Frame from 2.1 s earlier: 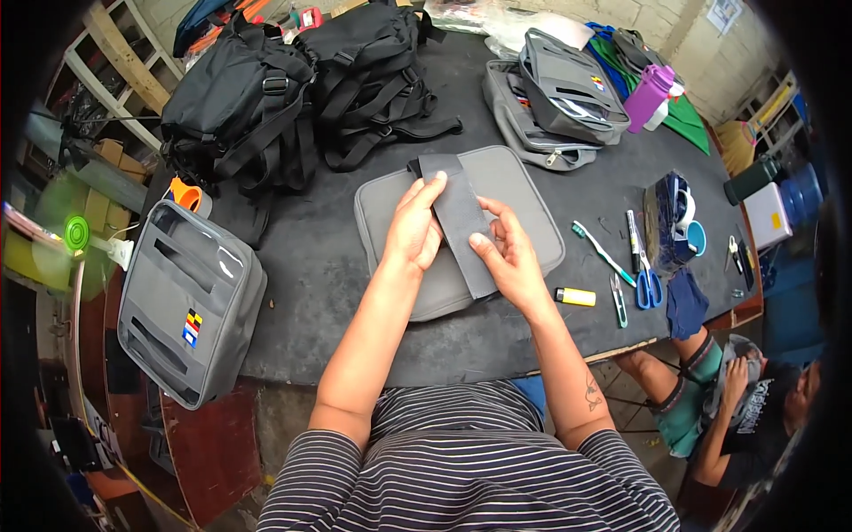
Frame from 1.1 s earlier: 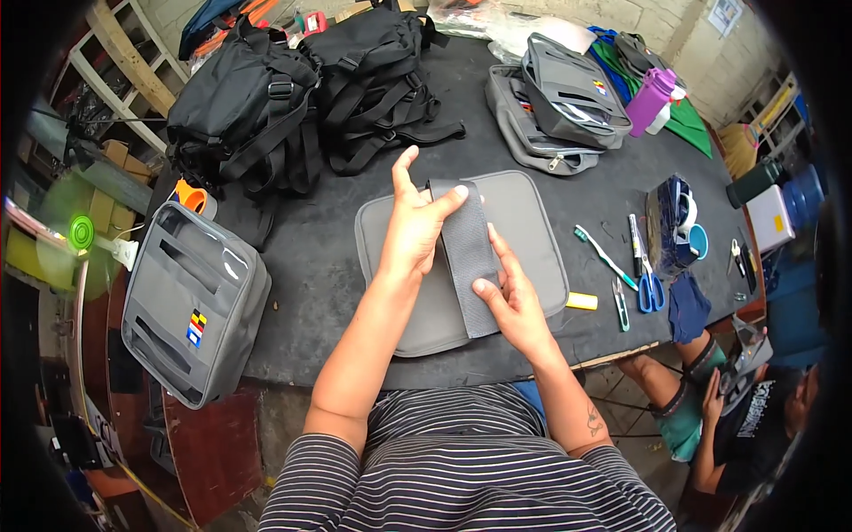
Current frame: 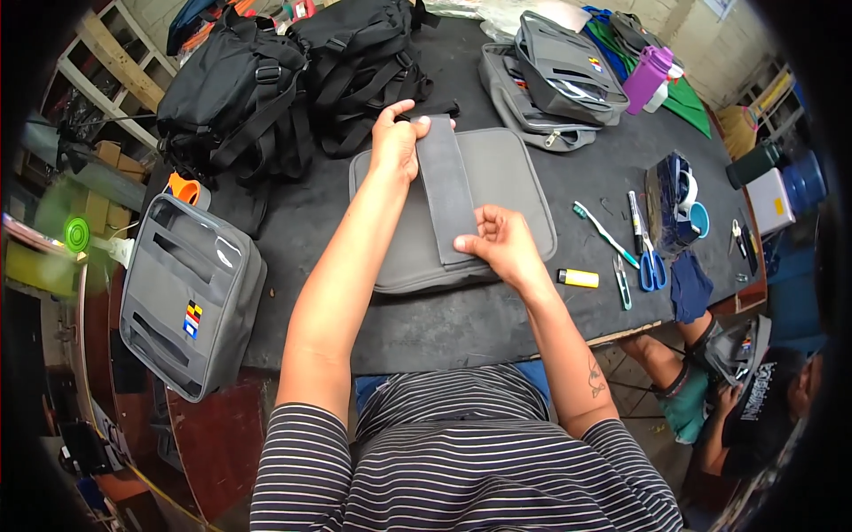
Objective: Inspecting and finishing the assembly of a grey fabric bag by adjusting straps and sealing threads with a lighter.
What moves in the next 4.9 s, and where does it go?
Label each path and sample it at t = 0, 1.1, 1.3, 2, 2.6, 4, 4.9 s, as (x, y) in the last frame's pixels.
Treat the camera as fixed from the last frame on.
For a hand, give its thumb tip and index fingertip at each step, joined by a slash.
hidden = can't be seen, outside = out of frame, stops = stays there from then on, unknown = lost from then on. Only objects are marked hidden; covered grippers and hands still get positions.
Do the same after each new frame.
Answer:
green thread snips: (622, 283) (618, 267) (618, 265) (493, 238) (474, 247) (495, 256) (489, 256)
left hand: (420, 115)/(409, 101) (438, 248)/(455, 235) (443, 250)/(453, 237) (450, 237)/(457, 229) (452, 235)/(456, 232) (464, 266)/(461, 269) (466, 267)/(464, 257)
right hand: (451, 243)/(467, 233) (608, 258)/(613, 255) (618, 275)/(626, 270) (497, 245)/(507, 230) (483, 255)/(495, 240) (519, 276)/(507, 247) (519, 273)/(505, 249)

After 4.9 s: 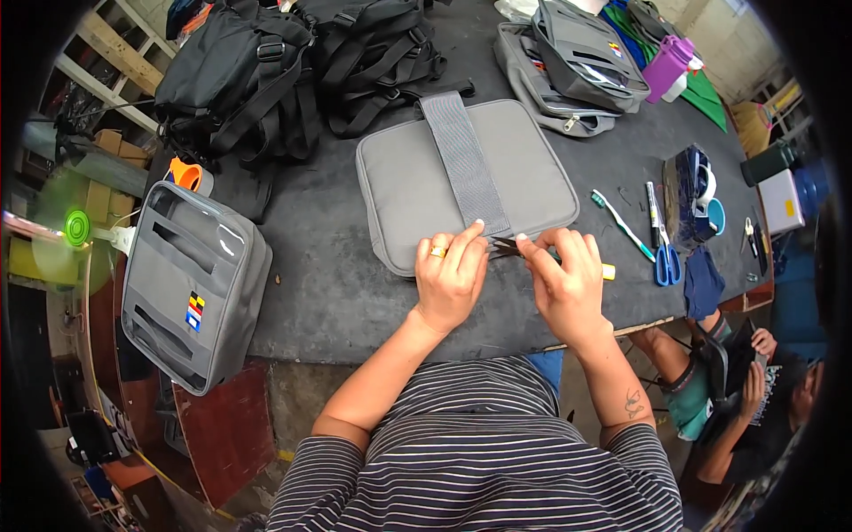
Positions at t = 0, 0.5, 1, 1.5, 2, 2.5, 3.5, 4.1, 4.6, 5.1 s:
green thread snips: (509, 247) (508, 247) (517, 254) (513, 250) (519, 253) (530, 257) (510, 249) (550, 249) (526, 249) (518, 243)
left hand: (481, 255)/(481, 246) (478, 253)/(476, 247) (475, 252)/(473, 251) (476, 249)/(473, 249) (482, 245)/(480, 245) (482, 244)/(481, 242) (482, 242)/(478, 242) (480, 234)/(491, 224) (485, 238)/(491, 226) (490, 241)/(495, 222)
right hand: (539, 265)/(525, 239) (529, 261)/(520, 234) (527, 275)/(528, 244) (524, 274)/(523, 240) (511, 265)/(517, 243) (525, 269)/(535, 246) (502, 260)/(516, 237) (539, 256)/(541, 246) (527, 260)/(535, 246) (523, 251)/(530, 242)

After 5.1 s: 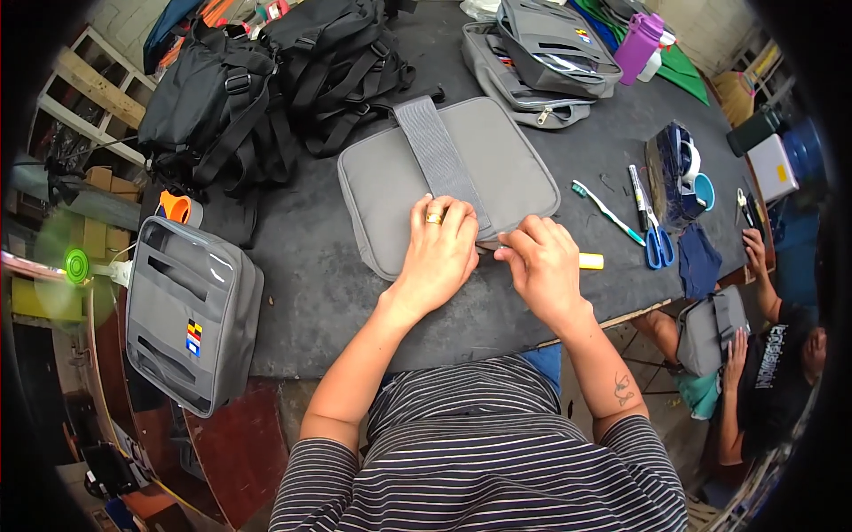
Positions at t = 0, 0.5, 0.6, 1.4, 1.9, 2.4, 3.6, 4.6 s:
grey fabric bag with strap and clear front: (447, 184) (440, 184) (439, 186) (439, 191) (443, 187) (460, 188) (424, 160) (442, 182)
green thread snips: (494, 243) (469, 228) (463, 232) (469, 236) (562, 177) (595, 223) stops
left hand: (470, 243)/(472, 224) (452, 257)/(451, 250) (450, 255)/(446, 261) (447, 256)/(445, 264) (418, 258)/(404, 239) (383, 225)/(370, 192) (440, 219)/(450, 189) (418, 66)/(452, 72)
right hand: (502, 250)/(509, 240) (492, 225)/(477, 216) (486, 225)/(470, 218) (492, 227)/(489, 224) (567, 185)/(568, 178) (556, 200)/(556, 185) (533, 183)/(542, 167) (484, 246)/(500, 236)

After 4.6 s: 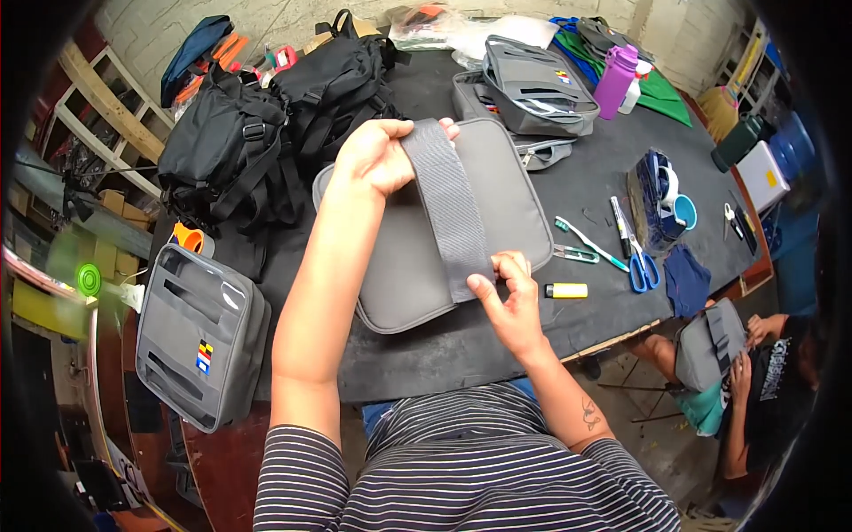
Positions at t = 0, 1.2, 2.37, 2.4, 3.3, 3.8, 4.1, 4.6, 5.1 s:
grey fabric bag with strap and clear front: (433, 223) (432, 207) (221, 265) (198, 281) (178, 304) stops
dark blue tape dispenser with light blue cup: (656, 201) (656, 201) (656, 201) (656, 201) (656, 201) (645, 186) (623, 172) stops
navy blue cloth: (686, 281) (686, 281) (686, 281) (686, 281) (686, 281) (686, 281) (686, 281) (686, 275) (764, 298)
left hand: (410, 121)/(440, 124) (416, 142)/(396, 149) (139, 211)/(136, 149) (112, 236)/(109, 181) (122, 313)/(99, 282) (418, 317)/(407, 284) stops
right hand: (470, 278)/(485, 270) (524, 355)/(529, 343) (544, 290)/(547, 279) (541, 289)/(544, 277) (650, 264)/(683, 258) (633, 218)/(663, 214) (609, 204)/(646, 196) (672, 274)/(689, 271) (762, 313)/(757, 315)

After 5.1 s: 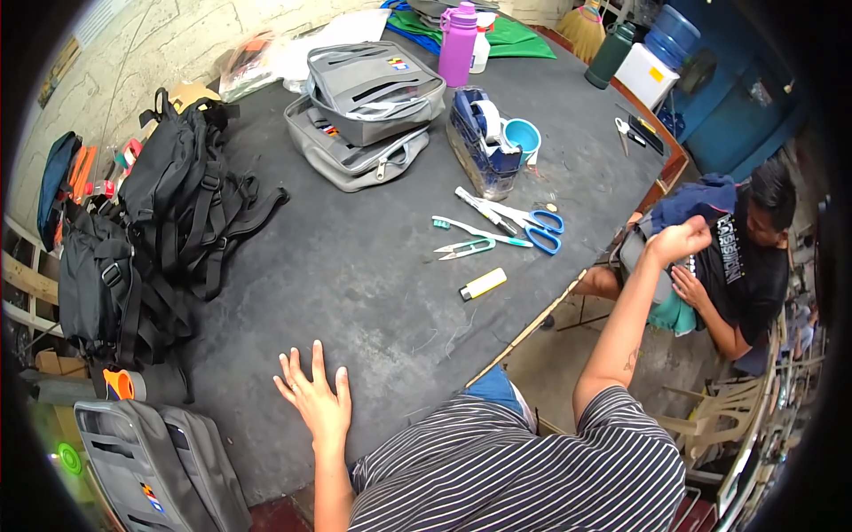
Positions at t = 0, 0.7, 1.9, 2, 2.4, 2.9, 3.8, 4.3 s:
navy blue cloth: (695, 202) (503, 283) (533, 269) stops
small white chalk piece: hidden hidden (518, 145) (514, 144) (551, 153) (560, 172) (566, 176) (571, 171)
right hand: (698, 217)/(693, 220) (520, 233)/(516, 233) (514, 149)/(512, 137) (513, 147)/(513, 134) (555, 156)/(552, 143) (566, 174)/(565, 168) (572, 174)/(571, 170) (577, 172)/(575, 167)

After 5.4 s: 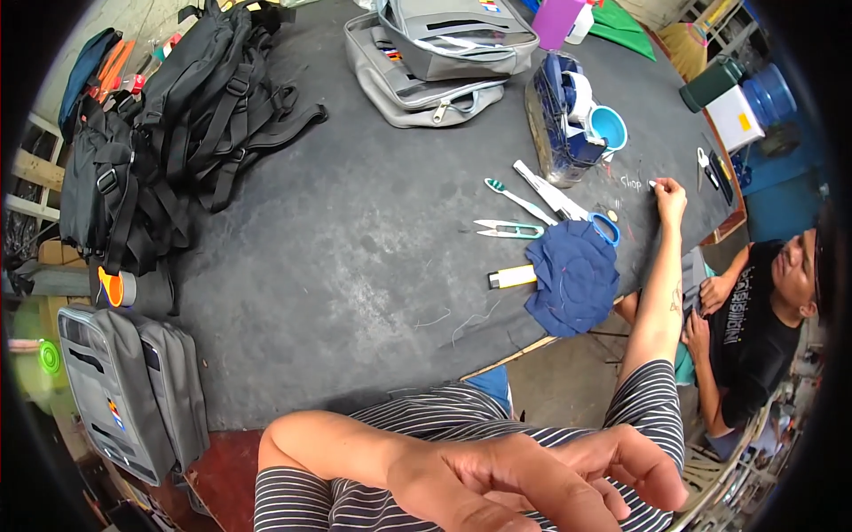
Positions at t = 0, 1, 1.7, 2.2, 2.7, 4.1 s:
small white chalk piece: (652, 184) (664, 188) (620, 190) (590, 175) hidden hidden
left hand: outside (550, 514)/outside outside unknown
right hand: (659, 184)/(659, 181) (668, 187)/(669, 184) (626, 194)/(625, 185) (608, 187)/(608, 169) (477, 240)/(467, 230) (478, 236)/(470, 228)

